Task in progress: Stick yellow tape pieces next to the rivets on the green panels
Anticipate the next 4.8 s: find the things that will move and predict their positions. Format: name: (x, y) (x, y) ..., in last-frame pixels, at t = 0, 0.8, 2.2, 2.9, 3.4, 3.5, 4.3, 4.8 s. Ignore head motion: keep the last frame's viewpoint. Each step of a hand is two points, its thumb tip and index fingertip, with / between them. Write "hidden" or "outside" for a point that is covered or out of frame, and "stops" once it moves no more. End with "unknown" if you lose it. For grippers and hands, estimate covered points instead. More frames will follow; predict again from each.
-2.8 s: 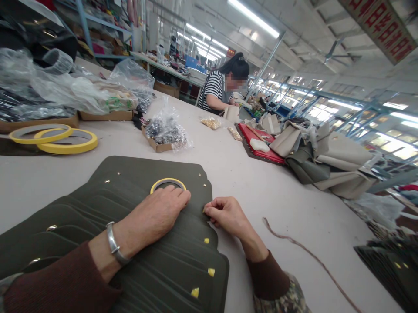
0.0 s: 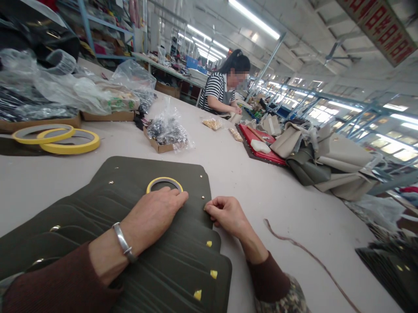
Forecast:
yellow tape roll: (165, 188) (163, 188) (180, 195) (169, 189) (173, 187) (173, 186) (178, 189) (179, 190)
left hand: (178, 204)/(180, 209) (179, 203)/(180, 209) (192, 204)/(192, 207) (184, 202)/(186, 206) (184, 201)/(187, 205) (185, 200)/(187, 205) (189, 196)/(199, 183) (190, 197)/(191, 201)
right hand: (207, 209)/(204, 212) (208, 208)/(206, 204) (202, 208)/(195, 209) (204, 197)/(203, 201) (206, 196)/(205, 199) (204, 200)/(202, 203) (202, 197)/(198, 192) (200, 199)/(194, 202)

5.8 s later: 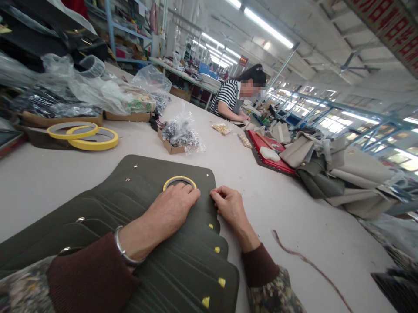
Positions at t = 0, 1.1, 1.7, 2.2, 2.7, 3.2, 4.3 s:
yellow tape roll: (180, 186) (174, 186) (172, 178) (164, 180) (185, 189) (187, 190) (175, 189)
left hand: (192, 200)/(194, 204) (191, 197)/(190, 202) (184, 190)/(186, 196) (174, 193)/(177, 200) (195, 198)/(203, 187) (196, 199)/(200, 196) (189, 200)/(191, 206)
right hand: (212, 192)/(211, 197) (212, 191)/(210, 196) (211, 205)/(208, 204) (214, 203)/(205, 201) (207, 200)/(201, 194) (207, 201)/(200, 203) (206, 206)/(204, 205)

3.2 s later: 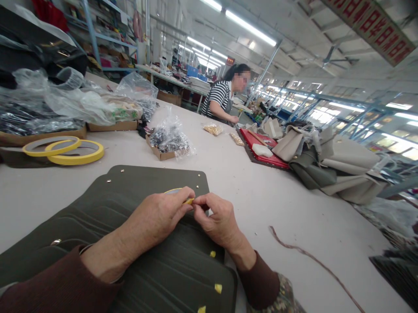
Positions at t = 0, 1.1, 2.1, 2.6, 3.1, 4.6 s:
yellow tape roll: (178, 197) (166, 196) (176, 197) (177, 196) (168, 195) (173, 190)
left hand: (188, 205)/(192, 201) (181, 206)/(183, 212) (186, 205)/(197, 191) (189, 203)/(190, 204) (184, 205)/(185, 210) (183, 198)/(184, 203)
right hand: (198, 206)/(192, 208) (200, 210)/(198, 209) (201, 204)/(197, 200) (198, 205)/(192, 207) (202, 193)/(201, 196) (200, 209)/(197, 211)

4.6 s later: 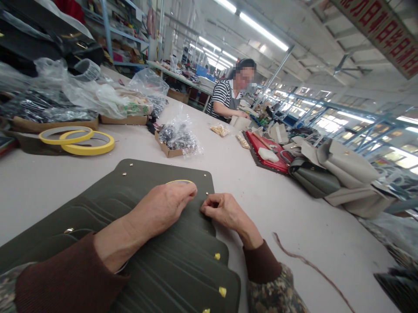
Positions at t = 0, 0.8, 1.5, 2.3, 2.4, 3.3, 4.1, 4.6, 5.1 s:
yellow tape roll: (180, 188) (176, 190) (173, 192) (172, 193) (172, 193) (172, 192) (172, 192) (182, 191) (183, 192)
left hand: (190, 197)/(191, 202) (193, 196)/(193, 201) (188, 206)/(187, 210) (188, 206)/(187, 211) (188, 206)/(187, 211) (189, 204)/(187, 210) (189, 203)/(187, 209) (193, 198)/(196, 197) (194, 198)/(196, 194)
right hand: (205, 209)/(201, 211) (202, 199)/(197, 201) (207, 192)/(207, 196) (207, 192)/(206, 196) (207, 192)/(205, 196) (205, 212)/(200, 213) (209, 196)/(203, 196) (209, 202)/(201, 199) (202, 199)/(195, 200)

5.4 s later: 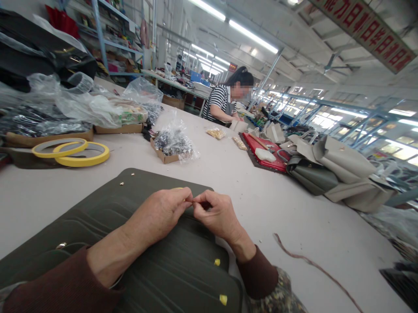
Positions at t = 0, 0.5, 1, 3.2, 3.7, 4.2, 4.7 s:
yellow tape roll: (178, 195) (169, 197) (168, 198) outside stops
stack of dark green panels: (139, 247) (139, 247) (139, 247) outside hidden hidden hidden
left hand: (189, 202)/(186, 209) (185, 209)/(186, 214) (183, 209)/(185, 214) unknown
right hand: (198, 205)/(192, 206) (210, 190)/(211, 193) (206, 192)/(207, 194) (164, 177)/(173, 177) (131, 214)/(150, 219) unknown

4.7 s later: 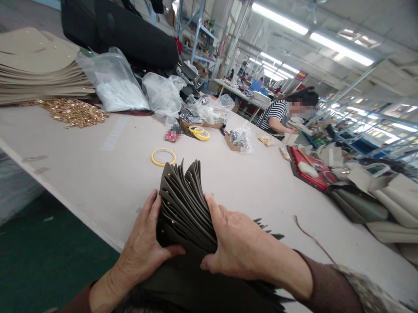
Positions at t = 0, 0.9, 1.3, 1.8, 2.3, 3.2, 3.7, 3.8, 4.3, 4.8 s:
stack of dark green panels: (199, 243) (222, 239) (216, 247) (230, 226) (234, 215) (288, 157) (223, 172) (222, 172) (222, 171) (217, 171)
left hand: (182, 243)/(157, 195) outside/(208, 305) (199, 304)/(208, 294) (200, 278)/(204, 253) (227, 212)/(222, 207) (337, 153)/(338, 95) (239, 186)/(255, 168) (239, 186)/(256, 166) (240, 188)/(258, 165) (241, 185)/(258, 161)
right hand: (202, 271)/(205, 195) (220, 233)/(220, 176) (213, 258)/(207, 189) (231, 223)/(226, 172) (237, 217)/(231, 171) (321, 178)/(332, 142) unknown

